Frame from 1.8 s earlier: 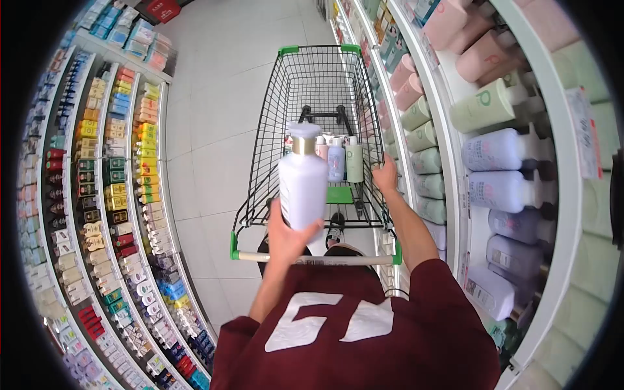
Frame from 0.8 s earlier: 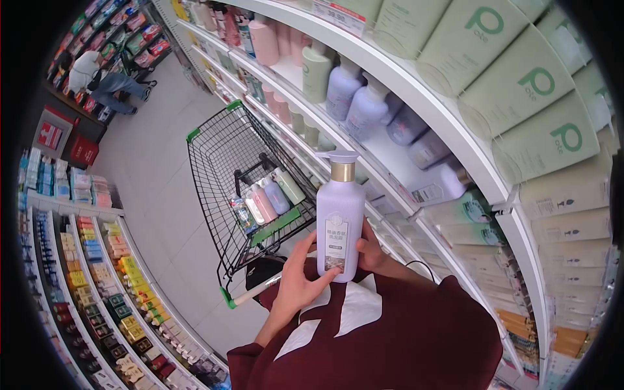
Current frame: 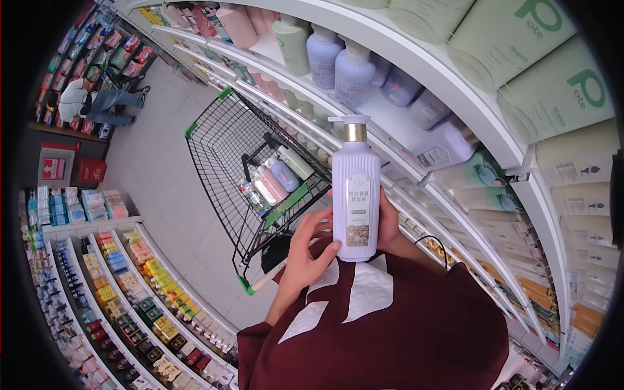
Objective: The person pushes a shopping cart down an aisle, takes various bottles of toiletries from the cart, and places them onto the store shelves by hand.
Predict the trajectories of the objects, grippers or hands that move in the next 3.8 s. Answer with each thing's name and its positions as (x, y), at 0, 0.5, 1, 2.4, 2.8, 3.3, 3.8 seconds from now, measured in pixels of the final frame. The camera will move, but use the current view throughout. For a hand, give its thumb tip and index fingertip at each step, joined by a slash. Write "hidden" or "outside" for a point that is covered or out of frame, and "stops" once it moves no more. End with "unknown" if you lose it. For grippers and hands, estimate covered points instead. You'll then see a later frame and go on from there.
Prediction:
lavender pump bottle with gold collar: (356, 193) (349, 197) (346, 197) (387, 150) (411, 116) (416, 118) (419, 121)
left hand: (339, 245)/(332, 208) (333, 244)/(327, 212) (327, 241)/(324, 212) (402, 171)/(388, 128) (421, 143)/(405, 108) (424, 144)/(408, 107) (424, 146)/(413, 105)
right hand: (381, 185)/(341, 183) (373, 188)/(340, 185) (372, 205)/(347, 177) (391, 176)/(414, 146) (392, 174)/(416, 143) (388, 169)/(406, 140) (385, 169)/(397, 144)

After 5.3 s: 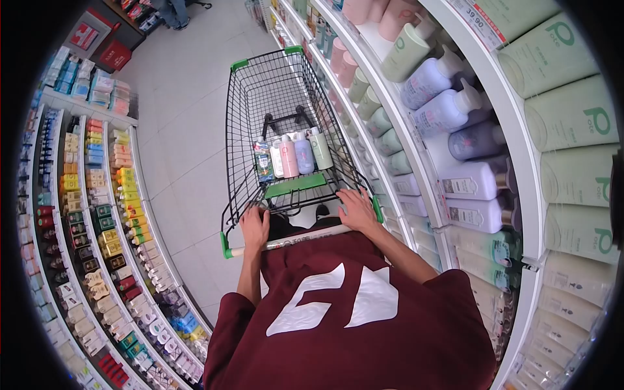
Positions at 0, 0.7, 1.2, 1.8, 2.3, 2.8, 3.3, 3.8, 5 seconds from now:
wire shopping cart with green trim: (286, 151) (298, 150) (297, 151) (286, 151) (281, 150) (275, 151) (270, 152) (265, 146) (243, 107)
left hand: (267, 212)/(262, 213) (267, 212)/(262, 214) (266, 213)/(262, 215) (264, 223)/(258, 216) (264, 225)/(258, 218) (260, 222)/(255, 215) (259, 222)/(253, 214) (246, 211)/(240, 204) (235, 194)/(233, 186)
right hand: (341, 209)/(340, 193) (343, 208)/(340, 194) (343, 208)/(340, 194) (340, 210)/(337, 195) (340, 208)/(336, 194) (338, 202)/(332, 188) (336, 192)/(329, 179) (324, 191)/(319, 178) (313, 174)/(308, 162)

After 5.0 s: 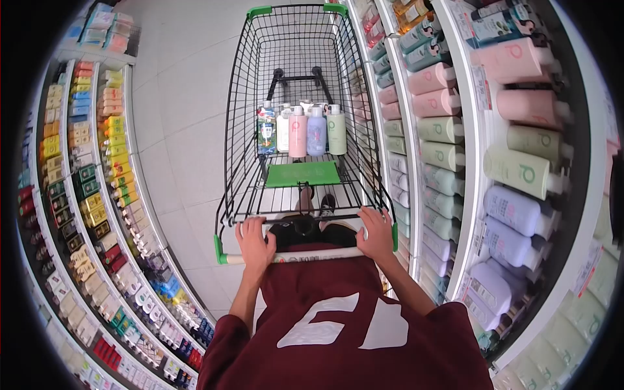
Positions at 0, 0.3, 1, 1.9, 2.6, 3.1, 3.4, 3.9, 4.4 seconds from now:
wire shopping cart with green trim: (302, 134) (300, 126) (304, 126) (311, 122) (312, 114) (309, 103) (307, 92) (304, 85) (301, 84)
periwinkle bottle with white pump: (316, 133) (316, 133) (320, 139) (318, 134) (314, 125) (314, 109) (312, 103) (304, 180) (281, 211)
left hand: (267, 232)/(264, 220) (282, 168)/(280, 162) (329, 121)/(321, 103) (325, 123)/(316, 104) (324, 113)/(312, 95) (324, 105)/(318, 79) (322, 106)/(315, 72) (322, 218)/(233, 176) (287, 274)/(195, 222)
right hand: (363, 230)/(361, 214) (363, 229)/(359, 212) (365, 227)/(359, 211) (366, 223)/(361, 204) (365, 208)/(361, 188) (363, 197)/(359, 177) (363, 187)/(361, 167) (364, 164)/(362, 144) (348, 182)/(348, 157)

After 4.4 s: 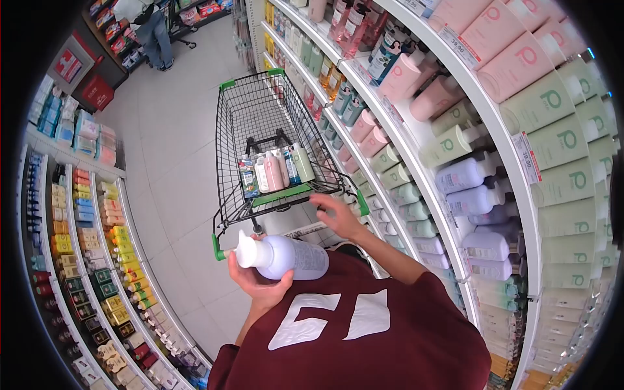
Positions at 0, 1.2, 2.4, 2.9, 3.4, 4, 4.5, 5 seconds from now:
periwinkle bottle with white pump: (286, 257) (341, 194) (380, 202) (419, 243) (456, 256) (469, 259) (474, 252) (476, 246)
left hand: (293, 272)/(227, 248) (326, 272)/(301, 221) (359, 272)/(346, 210) (378, 262)/(388, 248) (428, 260)/(424, 259) (454, 261)/(441, 249) (458, 238)/(461, 261) (457, 258)/(469, 224)
right hand: (321, 215)/(316, 199) (387, 209)/(322, 186) (398, 238)/(373, 186) (461, 261)/(436, 197) (490, 264)/(478, 225) (496, 261)/(490, 236) (492, 261)/(488, 229) (477, 258)/(498, 239)

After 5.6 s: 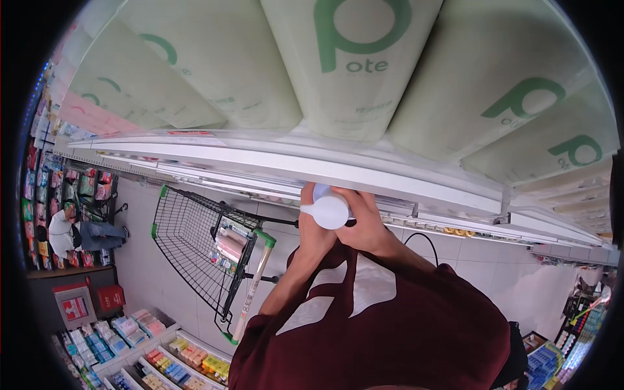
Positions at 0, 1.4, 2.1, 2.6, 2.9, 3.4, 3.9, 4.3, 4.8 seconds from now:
wire shopping cart with green trim: (215, 250) (215, 250) (215, 250) (215, 250) (215, 250) (217, 249) (221, 250) (225, 243) (224, 241)
periwinkle bottle with white pump: (327, 200) (337, 189) (343, 188) (342, 186) (340, 186) (349, 157) stops
left hand: (342, 211)/(326, 188) (338, 194)/(328, 182) (330, 189)/(327, 184) (332, 190)/(328, 181) (333, 197)/(329, 179) (238, 253)/(232, 248) (227, 285)/(232, 285) (225, 300)/(227, 299) (229, 294)/(235, 298)
right hand: (332, 217)/(331, 186) (351, 190)/(346, 179) (357, 175)/(353, 165) (348, 175)/(347, 165) (331, 188)/(333, 171) (272, 249)/(261, 249) (251, 272)/(242, 263) (250, 271)/(236, 255) (248, 261)/(235, 250)

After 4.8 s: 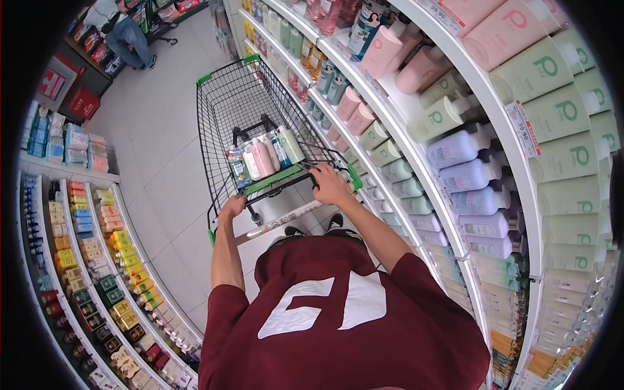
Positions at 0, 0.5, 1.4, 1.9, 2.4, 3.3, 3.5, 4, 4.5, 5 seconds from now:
wire shopping cart with green trim: (263, 149) (254, 155) (237, 125) (232, 108) (215, 101) (206, 88) (210, 90) (215, 93) (219, 88) (219, 75)
pink pump bottle: (261, 158) (261, 158) (261, 158) (261, 158) (261, 158) (261, 158) (261, 158) (244, 154) (242, 157) (233, 146)
left hand: (244, 200)/(242, 208) (247, 202)/(246, 210) (239, 192)/(240, 199) (230, 183)/(232, 189) (222, 173)/(221, 172) (234, 147)/(229, 148) (237, 145)/(229, 147) (243, 136)/(231, 141) (241, 139)/(229, 143) (233, 127)/(224, 124)
right hand: (317, 190)/(313, 171) (320, 186)/(312, 169) (308, 161)/(300, 148) (295, 149)/(288, 135) (280, 138)/(274, 127) (275, 135)/(268, 124) stops

